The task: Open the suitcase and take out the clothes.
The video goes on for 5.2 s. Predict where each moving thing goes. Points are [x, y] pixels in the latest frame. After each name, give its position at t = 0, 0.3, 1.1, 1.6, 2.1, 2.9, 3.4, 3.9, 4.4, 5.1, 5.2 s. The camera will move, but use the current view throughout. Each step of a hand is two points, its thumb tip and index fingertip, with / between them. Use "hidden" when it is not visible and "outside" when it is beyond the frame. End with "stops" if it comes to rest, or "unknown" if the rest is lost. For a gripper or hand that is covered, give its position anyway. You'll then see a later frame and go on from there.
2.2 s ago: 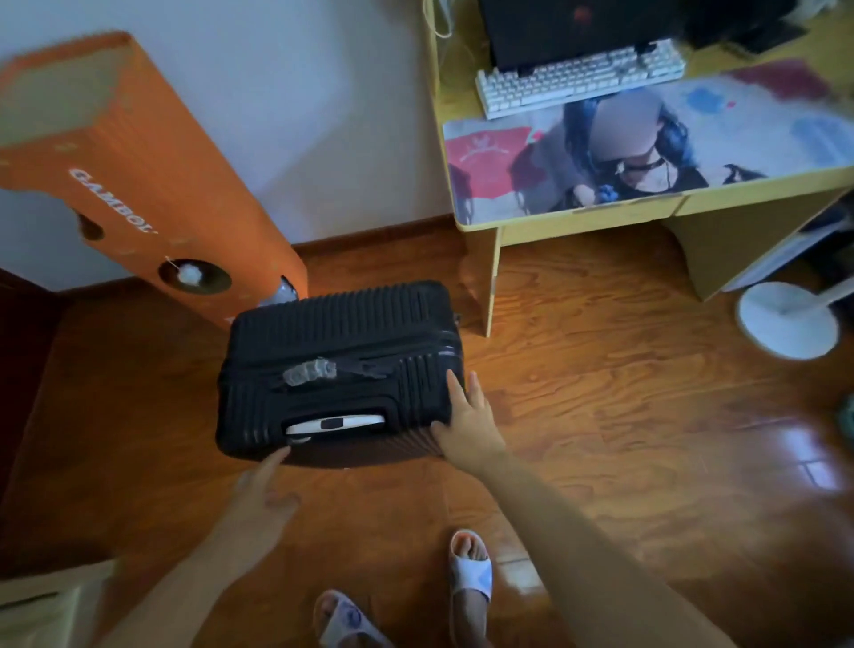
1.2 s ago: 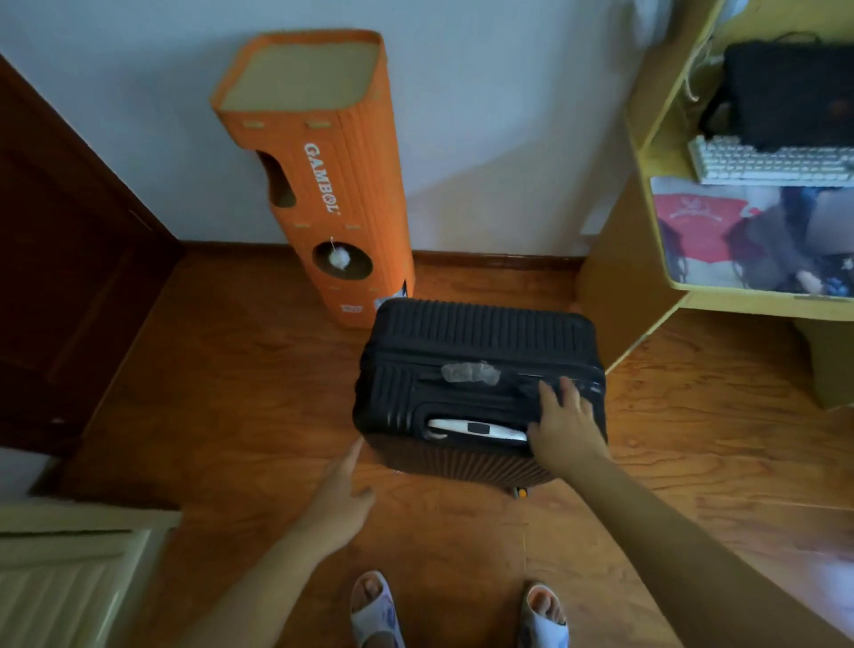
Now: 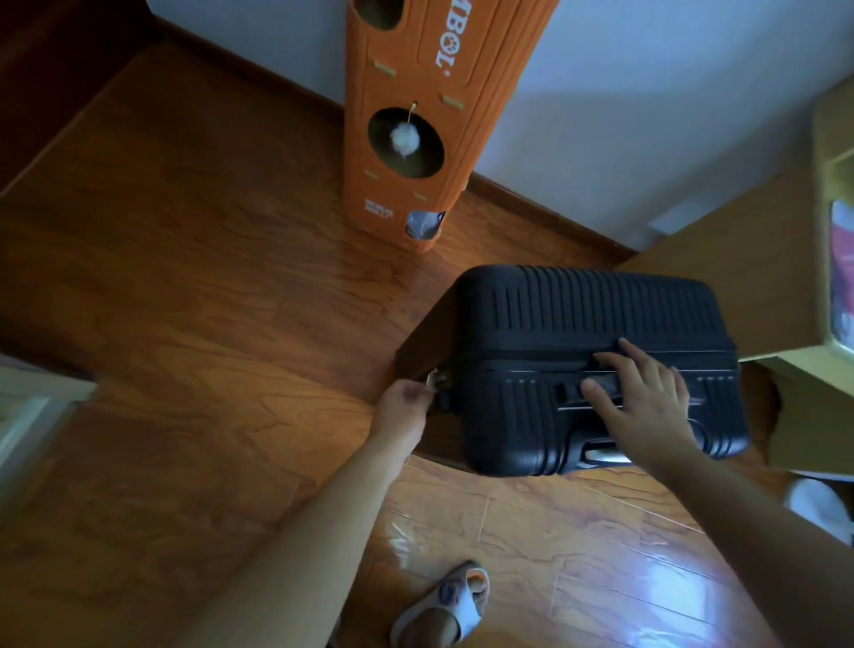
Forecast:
black hard-shell suitcase: [560, 367] [570, 369] [563, 370] [542, 372] [546, 367] [427, 400] [426, 440] [419, 440] [418, 442] [421, 445] [427, 441]
left hand: [426, 388]/[431, 390] [433, 375]/[441, 384] [429, 379]/[436, 389] [410, 430]/[411, 409] [425, 420]/[414, 426] [428, 422]/[428, 435] [465, 468]/[452, 461] [456, 474]/[446, 462] [453, 475]/[447, 458] [498, 461]/[528, 449] [500, 459]/[527, 448]
right hand: [591, 380]/[598, 357] [592, 378]/[600, 356] [588, 382]/[598, 358] [544, 379]/[559, 360] [658, 369]/[659, 350] [508, 454]/[551, 431] [524, 495]/[574, 471] [526, 497]/[572, 471] [514, 467]/[521, 467] [535, 482]/[541, 490] [535, 480]/[544, 489]

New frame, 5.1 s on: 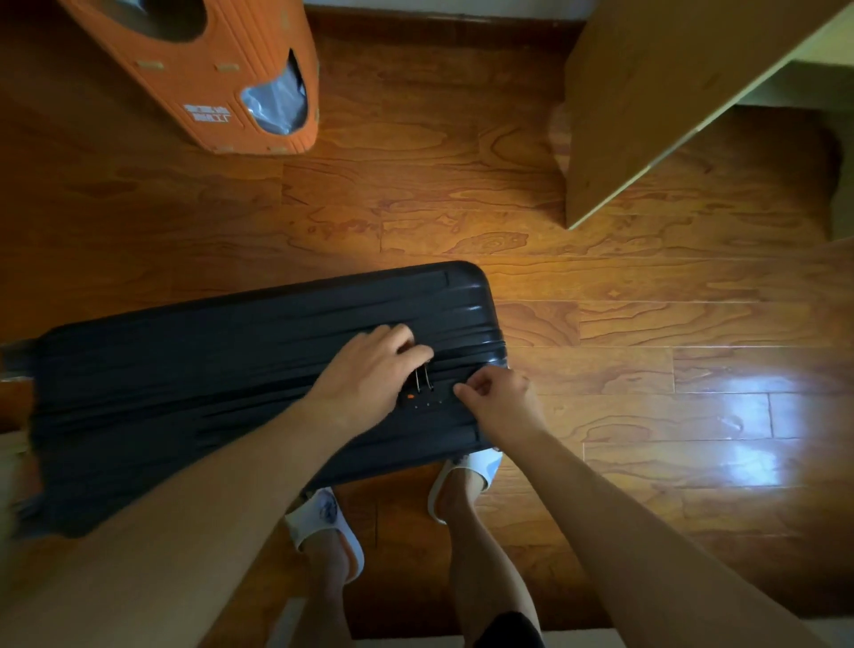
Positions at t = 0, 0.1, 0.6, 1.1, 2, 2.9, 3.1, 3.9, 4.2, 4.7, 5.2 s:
black hard-shell suitcase: [267, 398] [274, 390] [283, 388] [266, 412] [270, 442] [263, 443] [262, 443] [268, 433] [284, 410] [280, 438] [288, 520]
left hand: [393, 378]/[427, 349] [394, 375]/[428, 347] [406, 362]/[423, 350] [384, 408]/[388, 381] [322, 486]/[284, 417] [324, 490]/[282, 428] [326, 489]/[283, 426] [328, 493]/[289, 421] [335, 484]/[300, 405] [331, 492]/[291, 417] [280, 562]/[202, 552]
right hand: [456, 385]/[467, 391] [458, 382]/[472, 389] [465, 382]/[474, 390] [459, 383]/[466, 383] [400, 383]/[436, 371] [441, 355]/[432, 336] [410, 366]/[408, 357] [520, 350]/[523, 355] [499, 353]/[498, 362] [434, 385]/[447, 338] [438, 530]/[468, 452]

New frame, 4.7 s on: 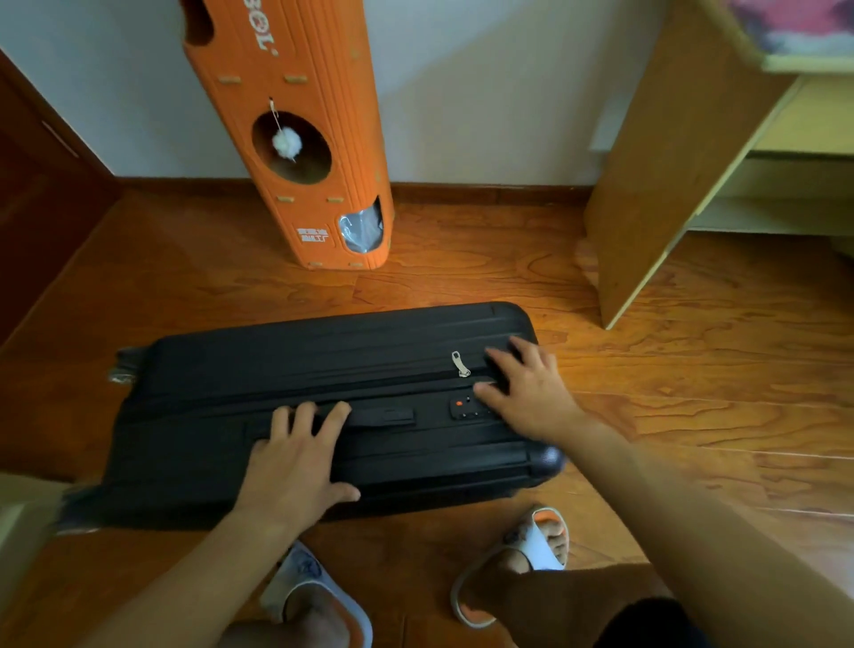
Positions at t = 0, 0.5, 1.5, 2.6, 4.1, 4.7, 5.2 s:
black hard-shell suitcase: [331, 414] [322, 500] [332, 416] [314, 416] [368, 318] [402, 326] [388, 320]
left hand: [369, 484]/[345, 393] [306, 548]/[229, 525] [287, 408]/[202, 401] [266, 474]/[200, 468] [437, 388]/[448, 389] [489, 376]/[466, 339] [481, 378]/[460, 349]
right hand: [479, 381]/[491, 347] [482, 549]/[515, 445] [493, 497]/[529, 480] [446, 532]/[485, 467] [479, 427]/[485, 393] [507, 374]/[501, 354] [515, 354]/[502, 346]

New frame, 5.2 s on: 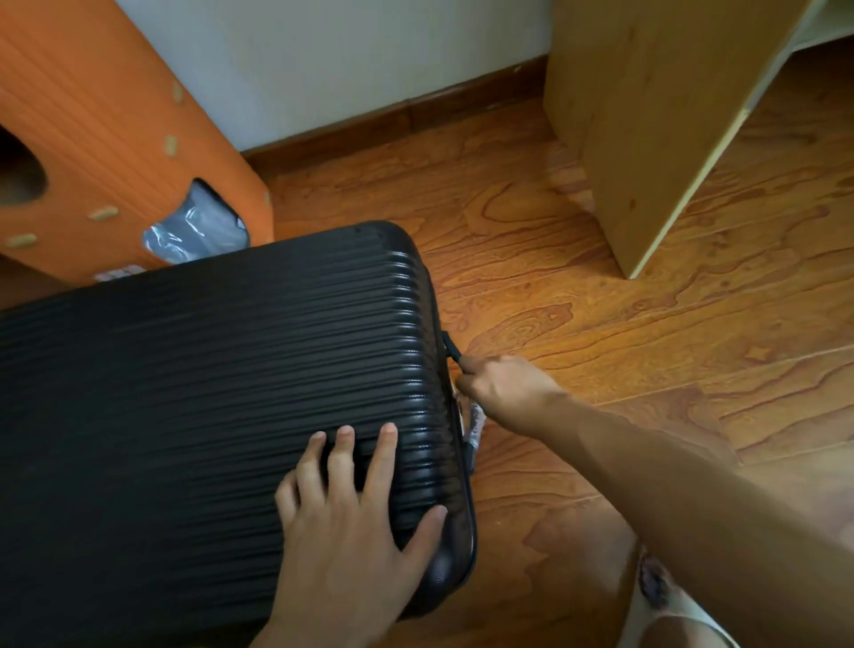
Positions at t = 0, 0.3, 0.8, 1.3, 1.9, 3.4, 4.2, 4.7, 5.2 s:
black hard-shell suitcase: [207, 448] [226, 447] [206, 537] [221, 616] outside outside outside [429, 629] [255, 528]
left hand: [431, 515]/[378, 446] [382, 247]/[351, 214] [552, 454]/[506, 417] [611, 598]/[558, 545] outside outside outside [231, 616]/[246, 606] [190, 578]/[195, 588]
right hand: [496, 394]/[469, 386] [474, 339]/[448, 330] [565, 524]/[538, 510] [527, 458]/[509, 458] [455, 607]/[502, 527] outside outside outside [158, 575]/[256, 516]

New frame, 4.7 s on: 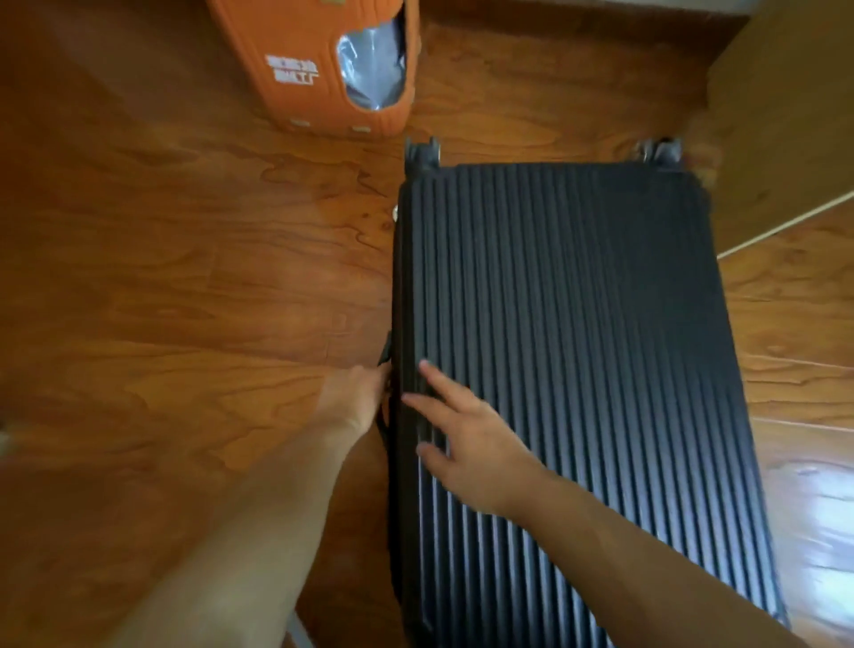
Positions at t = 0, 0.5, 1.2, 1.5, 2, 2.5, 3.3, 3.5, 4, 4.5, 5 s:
black hard-shell suitcase: [574, 414] [499, 314] [497, 348] [507, 353] [477, 351] [467, 335] [462, 336] [452, 330] [447, 332] [469, 365] [526, 384]
left hand: [388, 379]/[392, 378] [345, 347]/[340, 356] [397, 272]/[458, 232] [403, 266]/[458, 227] [371, 135]/[391, 149] [359, 197]/[367, 200] [362, 258]/[366, 262] [354, 251]/[365, 254] [399, 215]/[398, 219] [475, 208]/[471, 213] [498, 213]/[484, 226]
right hand: [419, 435]/[411, 382] [391, 326]/[474, 312] [401, 367]/[450, 368] [382, 367]/[386, 395] [371, 328]/[362, 330] [364, 212]/[370, 232] [354, 223]/[398, 222] [343, 233]/[387, 229] [333, 238]/[368, 237] [353, 252]/[377, 236] [573, 205]/[581, 237]

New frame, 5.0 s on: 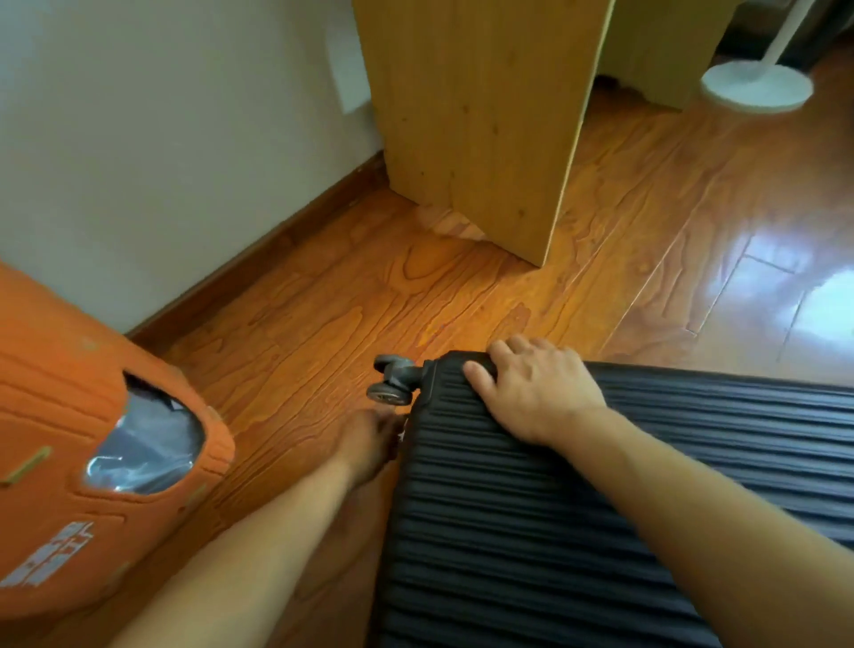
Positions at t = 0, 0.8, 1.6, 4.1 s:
black hard-shell suitcase: [640, 541] [625, 466] [686, 481] outside
left hand: [400, 418]/[404, 442] [416, 394]/[416, 395] [505, 359]/[513, 359] outside
right hand: [468, 361]/[495, 367] [471, 358]/[496, 358] [573, 346]/[588, 361] unknown

